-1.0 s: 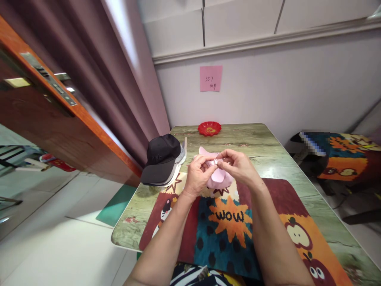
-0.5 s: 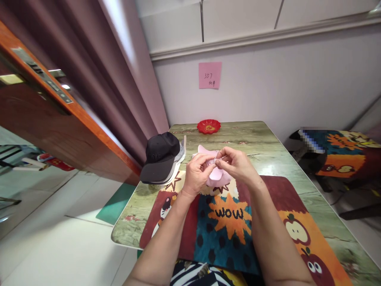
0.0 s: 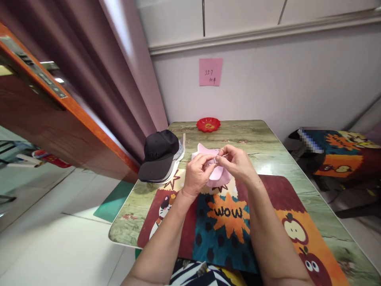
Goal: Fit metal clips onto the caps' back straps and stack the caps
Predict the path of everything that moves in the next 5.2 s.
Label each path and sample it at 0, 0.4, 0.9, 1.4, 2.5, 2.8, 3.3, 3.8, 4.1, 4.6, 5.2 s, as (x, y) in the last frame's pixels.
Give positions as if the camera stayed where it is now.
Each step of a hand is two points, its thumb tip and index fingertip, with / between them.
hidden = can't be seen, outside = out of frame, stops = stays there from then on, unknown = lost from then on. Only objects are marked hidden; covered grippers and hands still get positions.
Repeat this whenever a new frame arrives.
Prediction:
left hand: (216, 163)/(216, 159) (217, 164)/(217, 160) (217, 162)/(220, 159) (218, 164)/(221, 160) (214, 162)/(219, 158) (212, 163)/(216, 157) (214, 164)/(220, 159) (220, 162)/(216, 164) (219, 166)/(216, 166) (210, 165)/(208, 166) (204, 162)/(203, 163)
right hand: (217, 158)/(219, 158) (220, 161)/(223, 162) (222, 161)/(223, 162) (222, 161)/(222, 163) (215, 159)/(218, 161) (214, 158)/(215, 157) (216, 161)/(217, 160) (216, 162)/(217, 162) (216, 163)/(216, 163) (209, 165)/(208, 161) (211, 164)/(212, 160)

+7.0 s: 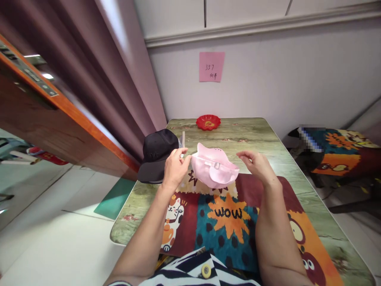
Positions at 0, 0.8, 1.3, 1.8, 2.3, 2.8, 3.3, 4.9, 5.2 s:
pink baseball cap: (214, 167) (220, 157) (210, 161) (227, 152) (263, 144) (268, 148) (269, 152) stops
left hand: (189, 157)/(189, 151) (191, 148)/(191, 144) (182, 146)/(200, 145) (203, 159)/(211, 164) (213, 180)/(214, 182) (213, 180)/(214, 183) (213, 182)/(214, 185) (161, 145)/(145, 138) (158, 141)/(138, 128)
right hand: (242, 157)/(237, 156) (241, 147)/(239, 144) (235, 145)/(222, 150) (246, 168)/(248, 162) (278, 155)/(282, 156) (283, 167)/(293, 168) (288, 177)/(298, 180) (221, 157)/(222, 158) (221, 155)/(221, 157)

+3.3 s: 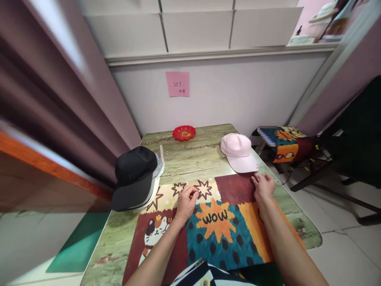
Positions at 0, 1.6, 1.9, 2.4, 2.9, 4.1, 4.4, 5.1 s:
black baseball cap: (135, 176) (140, 175) (135, 169) (186, 169) (187, 164) (192, 181) (188, 184) (191, 185)
left hand: (197, 192)/(199, 195) (138, 166)/(119, 161) (134, 162)/(109, 152) (186, 184)/(168, 161) (187, 181)/(182, 173) (189, 180)/(187, 180) (178, 179)/(181, 174) (183, 175)/(182, 176)
right hand: (258, 173)/(265, 174) (202, 166)/(203, 167) (201, 165)/(202, 166) (202, 154)/(198, 154) (208, 156)/(208, 157) (212, 184)/(200, 163) (200, 192)/(200, 187) (194, 176)/(199, 177)

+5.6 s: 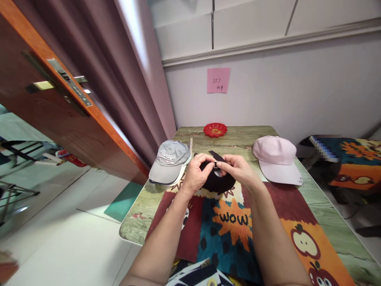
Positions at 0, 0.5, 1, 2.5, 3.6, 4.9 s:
black baseball cap: (217, 175) (218, 174) (216, 174) (216, 165) stops
left hand: (213, 163)/(215, 164) (213, 164)/(214, 159) (211, 164)/(211, 161) (212, 158)/(211, 153) (215, 164)/(216, 158) (206, 156)/(205, 161)
right hand: (216, 163)/(221, 171) (222, 154)/(219, 160) (221, 157)/(221, 167) (219, 151)/(220, 160) (217, 158)/(219, 163) (211, 163)/(211, 159)

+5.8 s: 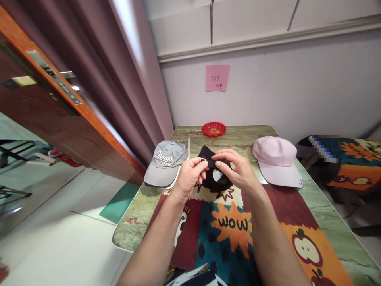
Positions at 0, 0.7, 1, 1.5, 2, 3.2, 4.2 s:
left hand: (210, 162)/(209, 170) (217, 171)/(215, 170) (215, 168)/(213, 165) (217, 166)/(214, 161) (220, 167)/(219, 162) (217, 172)/(220, 166) (208, 159)/(205, 164)
right hand: (217, 163)/(213, 160) (222, 159)/(222, 167) (220, 161)/(224, 167) (223, 159)/(225, 162) (224, 161)/(225, 164) (223, 166)/(225, 170) (214, 166)/(212, 160)

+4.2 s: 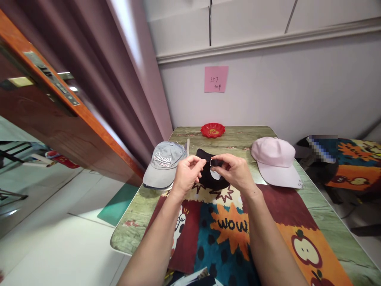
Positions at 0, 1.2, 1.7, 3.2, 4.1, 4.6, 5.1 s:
black baseball cap: (212, 170) (213, 171) (213, 171) (214, 168) (211, 167) (212, 170) (217, 191)
left hand: (207, 161)/(204, 166) (213, 167)/(209, 170) (201, 165)/(199, 166) (213, 169)/(217, 161) (205, 173)/(202, 164) (198, 166)/(195, 164) (185, 160)/(201, 164)
right hand: (213, 168)/(212, 161) (213, 168)/(211, 161) (213, 166)/(213, 160) (220, 160)/(223, 169) (223, 175)/(225, 171) (229, 160)/(231, 165) (234, 148)/(227, 154)

